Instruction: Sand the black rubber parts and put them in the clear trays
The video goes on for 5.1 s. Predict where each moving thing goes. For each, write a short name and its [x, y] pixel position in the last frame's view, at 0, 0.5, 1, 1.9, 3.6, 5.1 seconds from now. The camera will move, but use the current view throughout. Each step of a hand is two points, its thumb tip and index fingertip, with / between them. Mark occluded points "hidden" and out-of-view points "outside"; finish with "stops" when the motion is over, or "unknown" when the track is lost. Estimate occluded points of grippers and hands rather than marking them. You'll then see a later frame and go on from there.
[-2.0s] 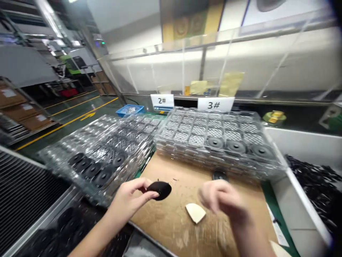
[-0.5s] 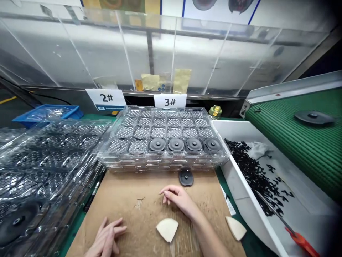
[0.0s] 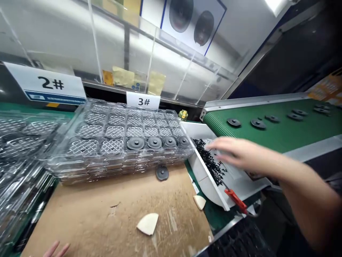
black rubber disc: [234, 123] [226, 113] outside outside outside outside
cream wedge-shaped sanding sponge: [148, 223] [148, 223] [148, 223] [141, 237] hidden [127, 225]
right hand: [216, 155]/[205, 148] [218, 119]/[231, 106] outside/[134, 235] [147, 236]/[141, 229] [130, 256]/outside [141, 226]/[124, 227]

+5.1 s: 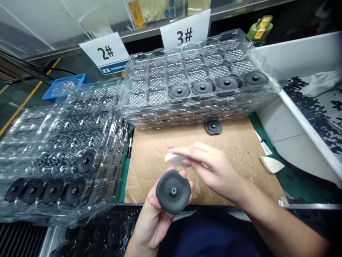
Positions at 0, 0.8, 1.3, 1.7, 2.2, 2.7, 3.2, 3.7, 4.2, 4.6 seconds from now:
black rubber disc: [173, 191] [178, 196] [173, 198] [163, 178] [168, 192] [172, 193] [170, 194] [172, 199] [178, 213] outside
cream wedge-shaped sanding sponge: [175, 159] [183, 180] [186, 176] [187, 175] [157, 170] [164, 194] [193, 163] [191, 174] stops
left hand: [157, 192]/[171, 169] [165, 193]/[179, 176] [159, 190]/[170, 170] [148, 186]/[158, 164] [163, 185]/[162, 172] [162, 202]/[176, 180] [152, 201]/[170, 175] [167, 215]/[151, 169] [189, 232]/[153, 192] outside/[132, 243]
right hand: [188, 164]/[172, 160] [190, 182]/[173, 185] [177, 192]/[158, 187] [192, 174]/[183, 170] [169, 186]/[156, 170] [183, 199]/[161, 204] [197, 166]/[187, 159] [200, 176]/[193, 166] [198, 206]/[183, 199] outside

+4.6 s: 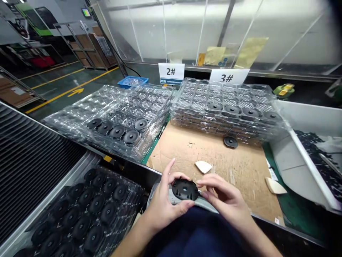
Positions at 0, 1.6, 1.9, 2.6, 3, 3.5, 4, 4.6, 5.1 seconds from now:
black rubber disc: [185, 190] outside outside hidden hidden hidden hidden hidden hidden
right hand: [202, 194]/[196, 185] outside/[278, 247] outside outside outside/[276, 251] [225, 195]/[223, 204] [221, 192]/[222, 202] [217, 191]/[222, 199] [218, 193]/[223, 199]

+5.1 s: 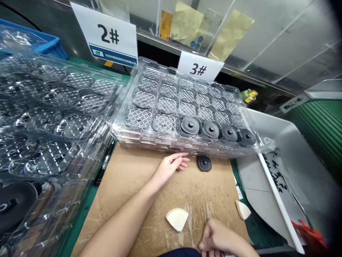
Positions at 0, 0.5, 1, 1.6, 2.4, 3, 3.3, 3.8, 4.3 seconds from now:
left hand: [183, 158]/[188, 154] [183, 157]/[185, 155] [182, 155]/[183, 154] [182, 155]/[183, 153] [180, 154]/[181, 151] [179, 153]/[180, 151] [178, 152]/[180, 151] [178, 151]/[180, 151] [181, 156]/[184, 149]

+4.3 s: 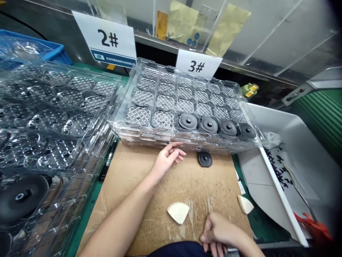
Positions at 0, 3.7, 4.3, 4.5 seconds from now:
black rubber disc: hidden hidden outside [176, 234]

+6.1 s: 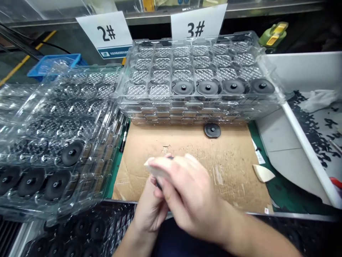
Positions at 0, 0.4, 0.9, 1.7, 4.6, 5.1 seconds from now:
black rubber disc: [161, 183] [166, 175] [163, 176] [162, 169] [179, 198] hidden
cream wedge-shaped sanding sponge: [156, 169] [171, 191] [168, 190] [198, 172] [198, 168] [186, 184]
left hand: [163, 186]/[166, 161] [165, 184]/[161, 157] [158, 190]/[154, 160] [153, 176]/[154, 157] [173, 208]/[178, 173] unknown
right hand: [174, 194]/[158, 179] [192, 198]/[176, 185] [190, 191]/[176, 178] [201, 177]/[197, 162] [201, 166]/[193, 155] [196, 204]/[170, 200]

